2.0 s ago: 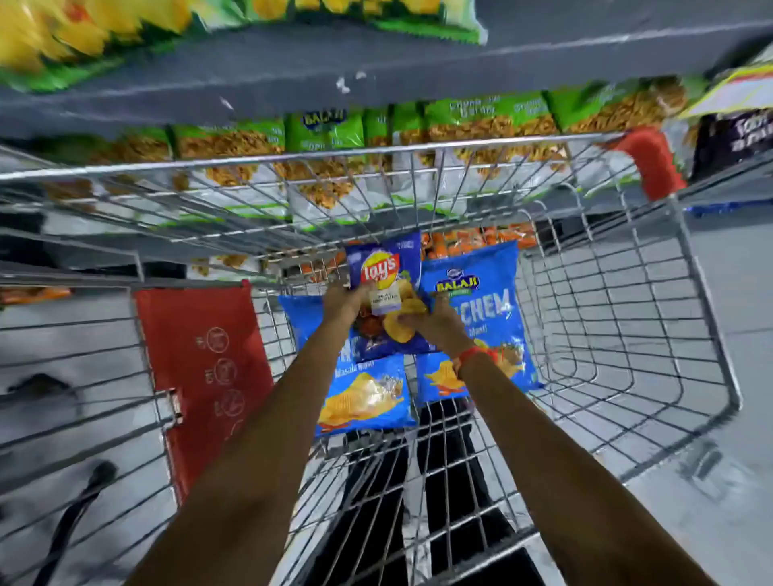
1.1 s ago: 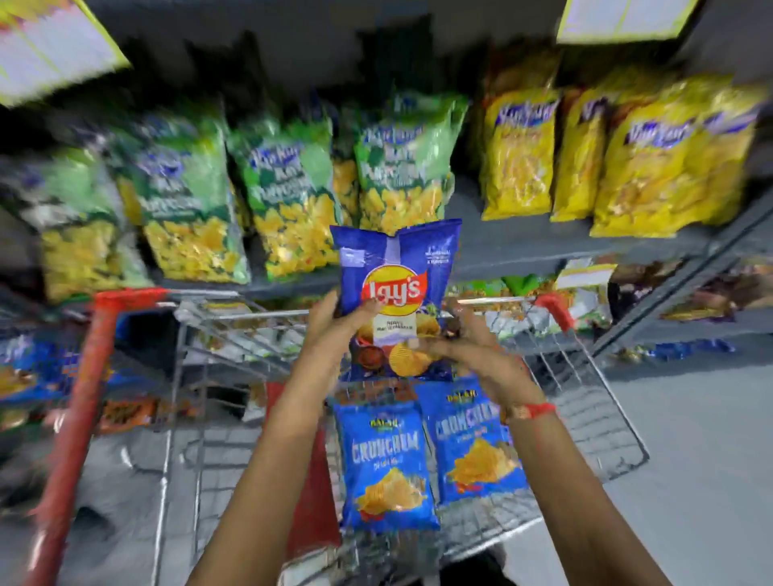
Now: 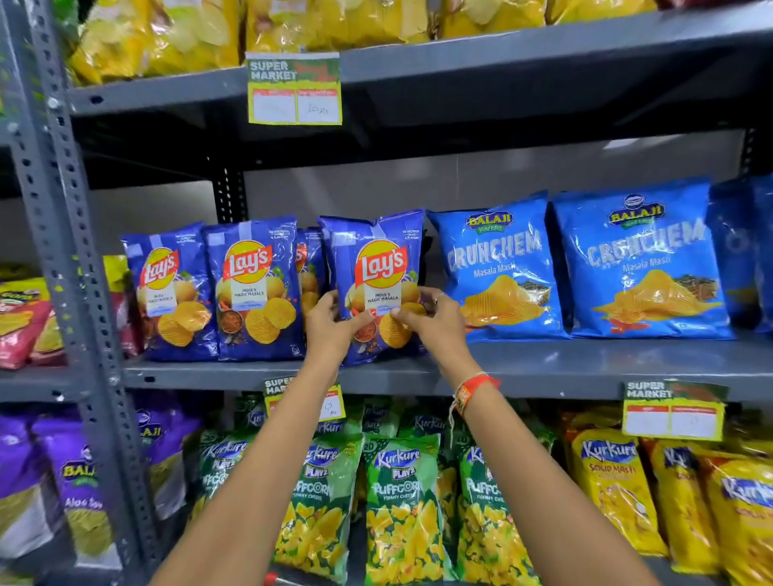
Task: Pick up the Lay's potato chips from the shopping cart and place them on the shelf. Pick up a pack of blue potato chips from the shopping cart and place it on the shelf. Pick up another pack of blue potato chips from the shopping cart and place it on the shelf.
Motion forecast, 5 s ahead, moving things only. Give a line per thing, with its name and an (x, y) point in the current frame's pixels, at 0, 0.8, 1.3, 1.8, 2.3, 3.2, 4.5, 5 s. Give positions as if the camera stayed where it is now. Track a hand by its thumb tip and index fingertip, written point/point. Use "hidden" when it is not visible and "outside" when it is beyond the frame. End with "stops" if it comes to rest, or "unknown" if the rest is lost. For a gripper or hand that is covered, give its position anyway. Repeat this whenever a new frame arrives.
dark blue Lay's chips bag: (378, 285) (367, 262) stops
blue Balaji Crunchem chips bag: outside outside outside outside outside (560, 333) (527, 234) (527, 234)
left hand: (374, 315)/(352, 298) (373, 514)/(367, 501) outside outside outside (515, 338)/(488, 302) (484, 303)/(456, 277) outside
right hand: (389, 312)/(410, 293) (446, 529)/(449, 506) outside outside outside (584, 381)/(614, 337) (602, 315)/(654, 275) outside

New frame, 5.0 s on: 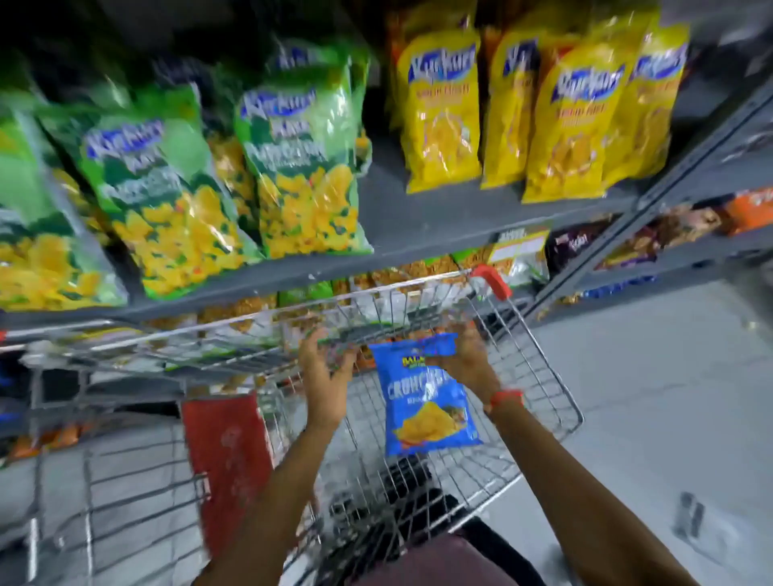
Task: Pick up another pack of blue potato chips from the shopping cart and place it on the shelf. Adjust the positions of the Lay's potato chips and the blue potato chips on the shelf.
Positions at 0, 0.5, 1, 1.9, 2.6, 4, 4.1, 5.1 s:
blue Balaji Crunchem chips bag: (423, 395) (422, 392) (422, 389) (568, 44) hidden outside stops

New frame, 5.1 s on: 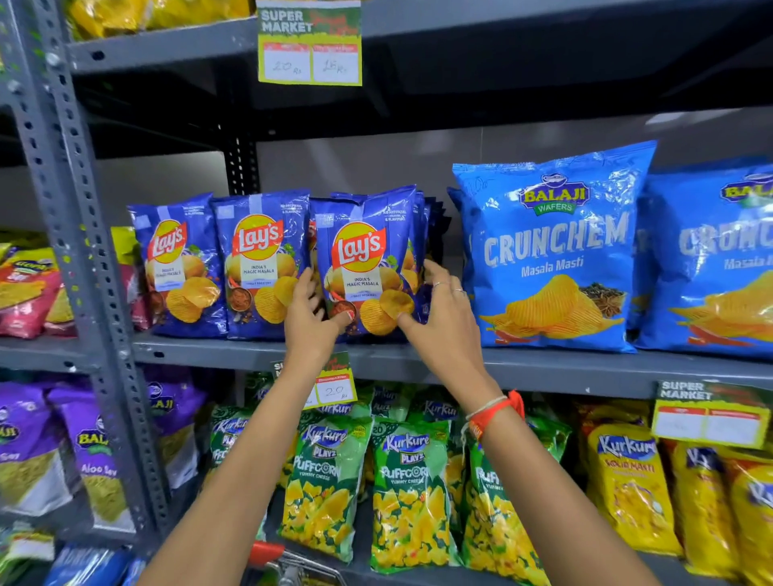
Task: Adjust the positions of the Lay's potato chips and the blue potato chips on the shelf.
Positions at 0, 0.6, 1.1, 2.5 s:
blue Balaji Crunchem chips bag: (719, 260) (719, 260) (719, 260) (706, 248)
left hand: (352, 313)/(312, 272) (520, 342)/(465, 282) (519, 338)/(479, 285) (737, 331)/(653, 276)
right hand: (400, 310)/(425, 258) (577, 331)/(624, 281) (590, 327)/(628, 274) outside

